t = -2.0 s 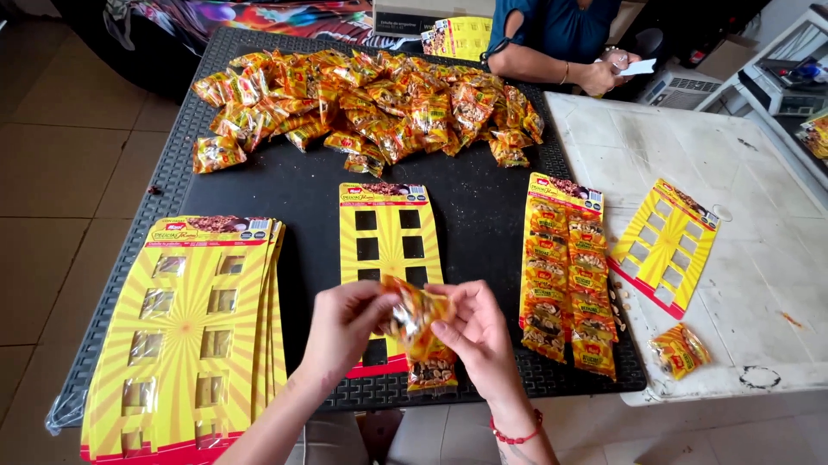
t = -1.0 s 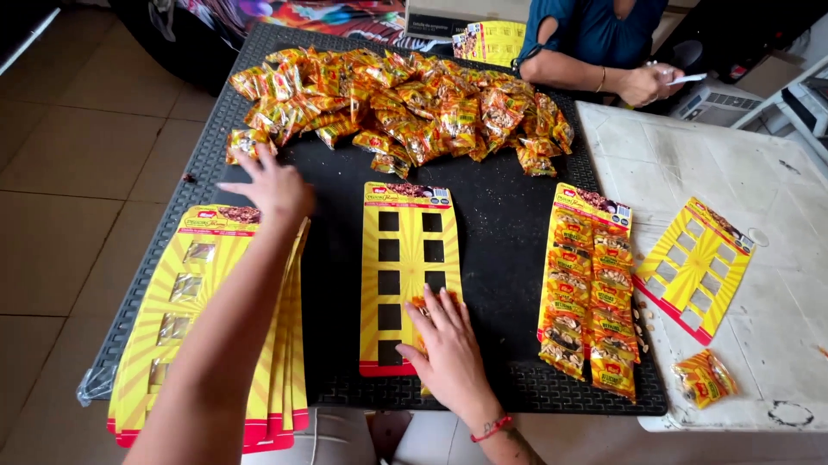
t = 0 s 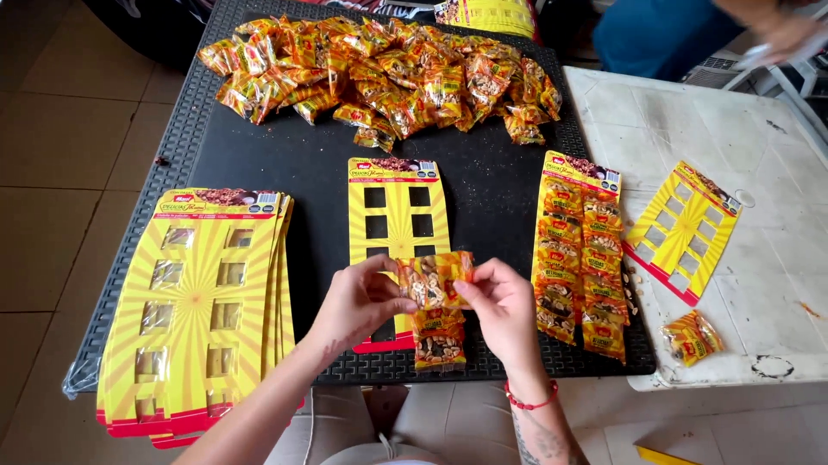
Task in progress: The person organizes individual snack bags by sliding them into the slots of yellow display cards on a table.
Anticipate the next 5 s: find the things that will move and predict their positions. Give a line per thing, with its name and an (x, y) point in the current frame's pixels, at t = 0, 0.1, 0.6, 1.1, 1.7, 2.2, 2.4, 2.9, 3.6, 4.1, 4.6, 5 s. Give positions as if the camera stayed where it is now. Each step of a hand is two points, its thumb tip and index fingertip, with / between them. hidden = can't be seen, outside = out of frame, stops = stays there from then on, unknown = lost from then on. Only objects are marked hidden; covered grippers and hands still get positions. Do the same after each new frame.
orange snack bag: (374, 139) (374, 139) (374, 139) (379, 137) (463, 227) (451, 247) (430, 271) (437, 297) (431, 241) stops
orange snack bag: (358, 118) (358, 118) (358, 118) (358, 118) (358, 118) (358, 118) (358, 118) (358, 118) (358, 118) (358, 118) (355, 115) (407, 199)
left hand: (418, 317)/(406, 276) (410, 297)/(407, 279) (418, 260)/(419, 258) (397, 188)/(387, 181) (432, 282)/(440, 254) (431, 303)/(417, 271) (423, 293)/(411, 275) (407, 291)/(397, 262) (397, 317)/(395, 305) (391, 265)/(391, 249) (387, 151)/(361, 125) (394, 191)/(391, 191)
right hand: (454, 284)/(458, 290) (451, 300)/(456, 298) (440, 258)/(448, 243) (410, 258)/(408, 259) (469, 213)/(462, 210) (457, 226)/(457, 221) (450, 253)/(453, 246) (433, 261)/(432, 257) (426, 211)/(431, 208) (412, 221)/(420, 216) (422, 205)/(431, 210) (444, 182)/(428, 192)

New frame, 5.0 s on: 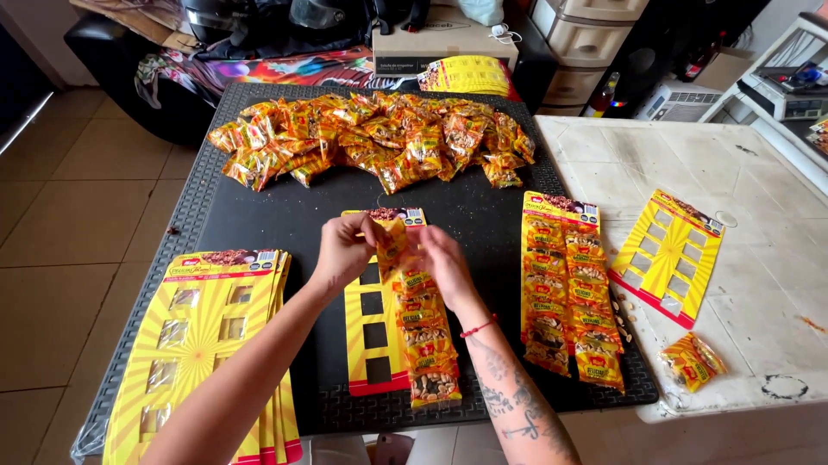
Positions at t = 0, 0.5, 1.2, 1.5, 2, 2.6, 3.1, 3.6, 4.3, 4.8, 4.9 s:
orange snack bag: (391, 248) (406, 283) (402, 248) stops
orange snack bag: (396, 173) (396, 173) (396, 173) (395, 175) (329, 346) (371, 405) (382, 374) (382, 402) stops
orange snack bag: (503, 171) (503, 171) (503, 171) (503, 171) (503, 171) (503, 171) (503, 171) (467, 187) (372, 371) (362, 384) (368, 373)
left hand: (381, 242)/(378, 242) (401, 257)/(402, 256) (388, 378)/(375, 353) (388, 396)/(375, 374) (352, 349)/(307, 299) (362, 378)/(356, 391) (402, 395)/(396, 361) (377, 358)/(387, 337) (394, 405)/(367, 372) (375, 373)/(370, 360) (362, 347)/(363, 331)
right hand: (423, 230)/(410, 240) (410, 260)/(410, 257) (409, 218)/(409, 218) (420, 202)/(404, 200) (371, 348)/(353, 358) (380, 376)/(383, 371) (460, 234)/(460, 229) (464, 208)/(470, 186) (403, 360)/(404, 360) (386, 360)/(385, 357) (386, 338)/(386, 330)

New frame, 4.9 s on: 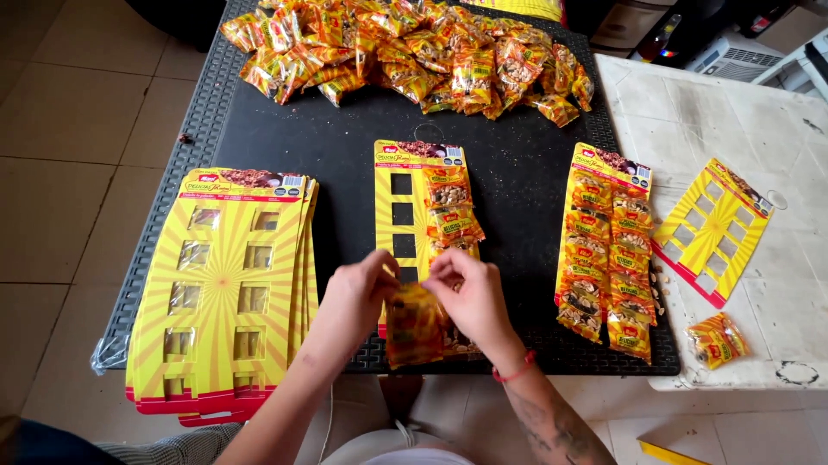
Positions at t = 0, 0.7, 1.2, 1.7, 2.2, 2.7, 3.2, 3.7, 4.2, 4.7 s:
orange snack bag: (414, 324) (415, 297) (419, 320) stops
orange snack bag: (472, 78) (472, 78) (458, 187) (414, 290) (439, 249) (413, 282) (410, 276) (425, 263) stops
orange snack bag: hidden hidden (481, 96) (481, 96) (481, 96) (481, 96) (481, 96) (481, 96) (483, 93) (495, 198)
left hand: (395, 291)/(399, 275) (419, 299)/(417, 279) (407, 260)/(404, 234) (400, 267)/(402, 262) (420, 271)/(395, 240) (403, 252)/(410, 247) (375, 253)/(390, 242) (417, 266)/(414, 245) (413, 274)/(415, 247) (441, 240)/(427, 199)
right hand: (422, 285)/(424, 278) (486, 137)/(479, 138) (477, 164)/(480, 159) (428, 267)/(429, 253) (419, 264)/(432, 242) (412, 261)/(416, 259) (418, 254)/(414, 257) (439, 200)/(440, 206) (482, 122)/(477, 106) (474, 175)/(490, 180)

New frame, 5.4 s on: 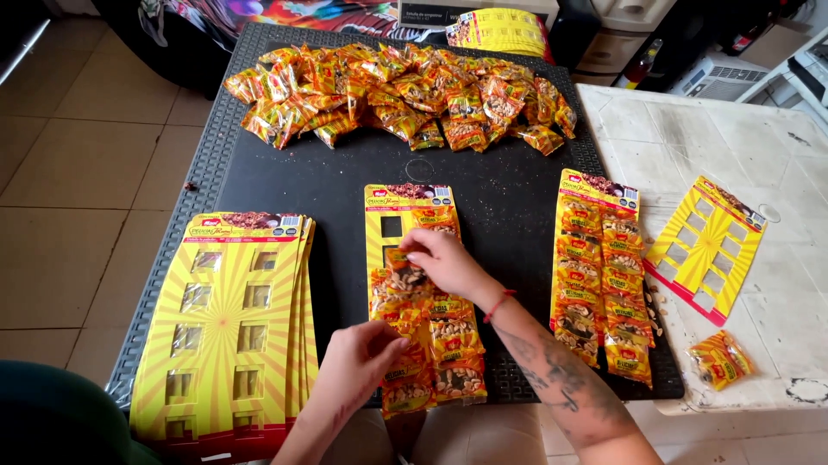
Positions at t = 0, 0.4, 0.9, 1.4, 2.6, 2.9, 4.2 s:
yellow display card: (420, 284) (420, 284) (420, 284) (420, 284) (420, 284) (420, 284) (550, 333)
orange snack bag: (406, 271) (387, 251) (385, 253) (385, 253) (385, 253) (385, 253) hidden
orange snack bag: (466, 134) (466, 134) (464, 133) (425, 259) (382, 220) (389, 228) hidden
left hand: (407, 338)/(401, 352) (408, 339)/(403, 327) (434, 323)/(420, 281) (450, 292)/(432, 255) (392, 365)/(398, 364) (435, 429)/(414, 331) (424, 454)/(426, 418)
right hand: (408, 253)/(400, 253) (395, 220)/(393, 214) (471, 160)/(466, 143) (443, 232)/(446, 220) (363, 229)/(370, 198) (387, 371)/(390, 323) (598, 336)/(601, 301)

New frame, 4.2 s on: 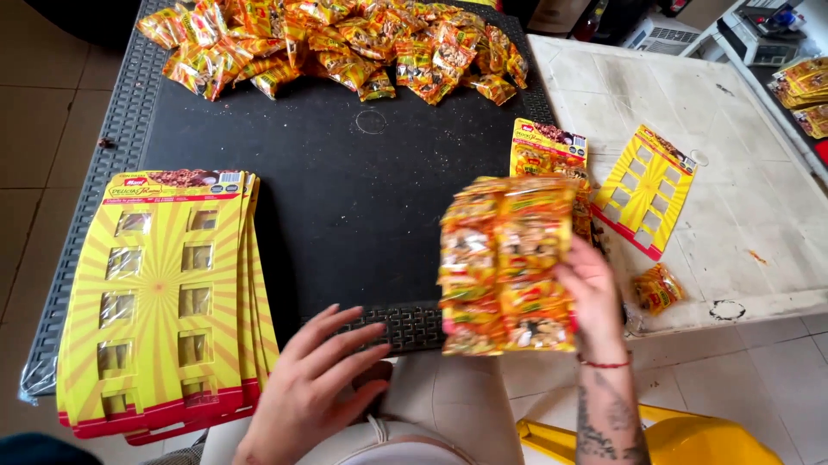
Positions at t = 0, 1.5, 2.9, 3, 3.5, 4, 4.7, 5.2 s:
yellow display card: (507, 262) (578, 201) (557, 213) stops
yellow display card: (158, 285) (158, 285) (170, 280) (171, 275) (165, 280) (178, 279) (119, 246) (174, 258)
stack of yellow display cards: (168, 298) (168, 298) (191, 288) (193, 284) (203, 296) (126, 245) stops
left hand: (391, 386)/(390, 350) (243, 322)/(243, 309) (89, 398)/(72, 414) (83, 388)/(47, 386) (218, 260)/(179, 216) (262, 188)/(255, 168) (56, 283)/(33, 273) unknown
right hand: (552, 270)/(554, 237) (612, 202)/(623, 187) (234, 394)/(205, 340) (233, 383)/(220, 336) (251, 211)/(260, 180) (281, 200)/(260, 181) (232, 217)/(260, 184) (236, 222)/(259, 185)

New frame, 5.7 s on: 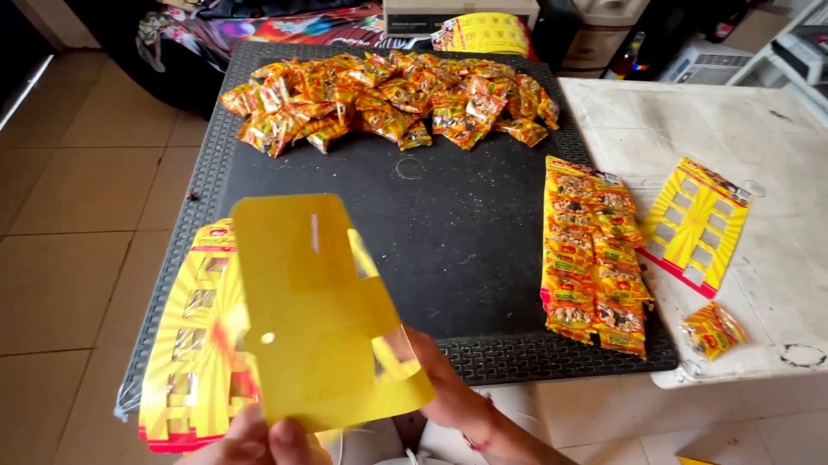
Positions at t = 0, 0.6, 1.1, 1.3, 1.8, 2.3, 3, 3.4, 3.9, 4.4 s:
yellow display card: (317, 316) (428, 262) (420, 275) (416, 271) (416, 263) stops
orange snack bag: (267, 133) (267, 133) (267, 133) (267, 133) (279, 119) (273, 129) (422, 281) (387, 301) (408, 340) (407, 337)
right hand: (394, 375)/(360, 310) (475, 302)/(476, 319) (462, 291)/(469, 274) (452, 288)/(460, 278) (449, 290)/(457, 281) (447, 288)/(455, 279) (439, 295)/(439, 298) (433, 321)/(419, 324) (595, 264)/(687, 207) (427, 318)/(428, 299)

